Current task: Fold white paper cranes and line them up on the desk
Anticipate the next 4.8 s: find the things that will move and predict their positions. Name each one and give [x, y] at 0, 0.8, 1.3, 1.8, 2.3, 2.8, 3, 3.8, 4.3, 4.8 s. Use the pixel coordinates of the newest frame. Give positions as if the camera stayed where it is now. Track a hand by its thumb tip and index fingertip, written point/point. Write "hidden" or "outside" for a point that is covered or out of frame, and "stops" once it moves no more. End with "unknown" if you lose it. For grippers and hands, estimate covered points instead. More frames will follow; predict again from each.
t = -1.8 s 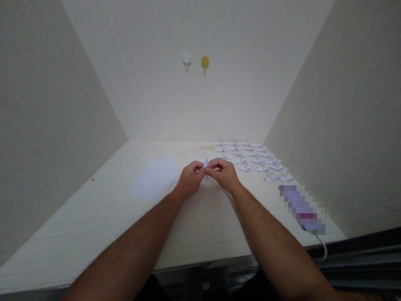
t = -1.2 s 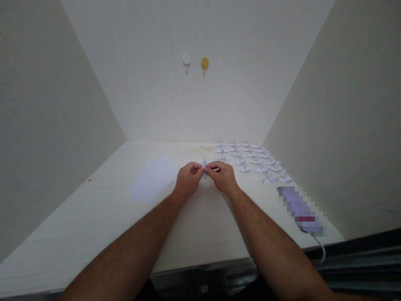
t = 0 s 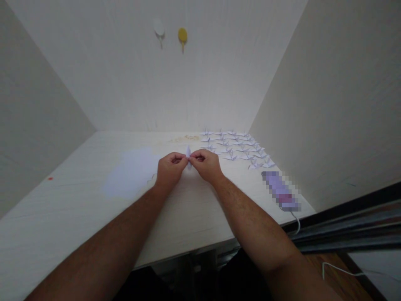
right hand: [190, 158]/[190, 159] [191, 158]/[192, 159] [191, 160]/[193, 160] [190, 160]/[192, 157] [190, 159]/[192, 158] [188, 157]/[192, 159] [191, 156]/[194, 160] [240, 162]/[251, 159] [208, 154]/[211, 153] [187, 157]/[193, 157]

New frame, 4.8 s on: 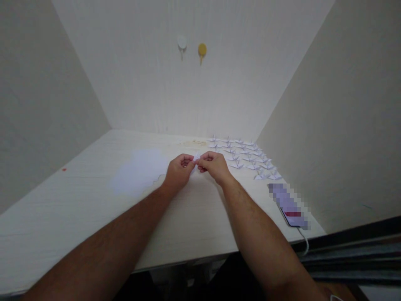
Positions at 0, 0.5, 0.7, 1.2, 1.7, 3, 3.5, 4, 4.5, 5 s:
partly folded white paper crane: [195, 163] [197, 162] [196, 164] [191, 168] [190, 172] [195, 163] stops
left hand: [197, 162]/[194, 161] [200, 163]/[196, 161] [198, 166]/[195, 161] [197, 164]/[196, 165] [199, 166]/[197, 170] [201, 163]/[197, 165] [201, 162]/[197, 165] [200, 164]/[196, 161] stops

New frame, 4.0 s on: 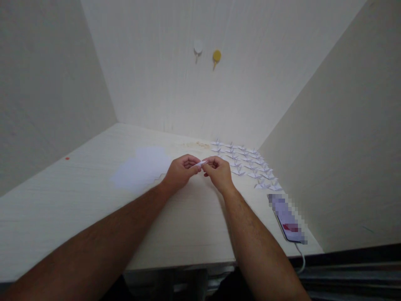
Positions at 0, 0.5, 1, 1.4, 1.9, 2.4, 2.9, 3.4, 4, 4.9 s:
partly folded white paper crane: [200, 164] [202, 164] [202, 165] [201, 167] [203, 169] [195, 169] [196, 172] [196, 170] [197, 170] [200, 170]
left hand: [204, 167]/[200, 164] [202, 166]/[198, 166] [204, 168]/[200, 164] [204, 168]/[199, 168] [204, 171]/[200, 169] [198, 166]/[191, 162] [196, 167]/[198, 164] stops

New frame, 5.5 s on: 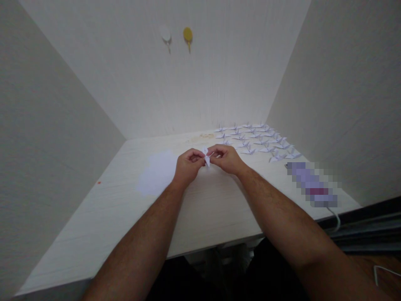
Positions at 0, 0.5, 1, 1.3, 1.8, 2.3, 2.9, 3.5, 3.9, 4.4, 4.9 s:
left hand: [206, 160]/[204, 158] [207, 158]/[204, 157] [208, 157]/[205, 158] [207, 154]/[205, 159] [206, 155]/[204, 160] [205, 156]/[198, 156] [205, 156]/[198, 150] [204, 155]/[195, 150] [200, 154]/[198, 153] [206, 159]/[202, 157] [207, 159]/[203, 157]

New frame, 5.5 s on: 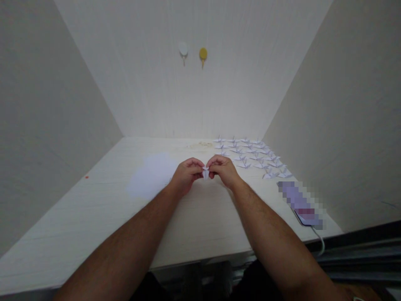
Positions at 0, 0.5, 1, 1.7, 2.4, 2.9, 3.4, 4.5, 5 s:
right hand: [209, 169]/[208, 167] [209, 168]/[208, 167] [206, 168]/[208, 168] [204, 167]/[206, 169] [204, 166]/[207, 170] [205, 163]/[210, 163] [200, 167]/[206, 165] [204, 165]/[209, 163] [204, 166]/[210, 163]

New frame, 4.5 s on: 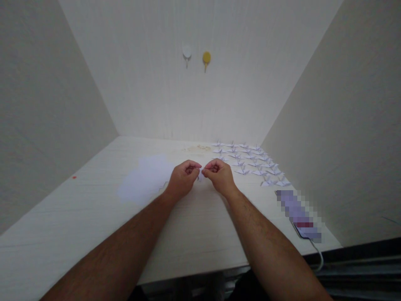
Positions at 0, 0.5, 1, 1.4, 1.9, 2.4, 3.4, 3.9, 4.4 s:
partly folded white paper crane: [200, 174] [201, 176] [200, 177] [193, 169] [197, 168] [197, 173] [201, 169] stops
left hand: [200, 169]/[201, 169] [203, 173]/[199, 169] [201, 175]/[197, 172] [194, 168]/[194, 161] [194, 167]/[192, 167] [199, 169]/[194, 171] [202, 173]/[199, 169] [204, 172]/[197, 169] [204, 172]/[200, 167]

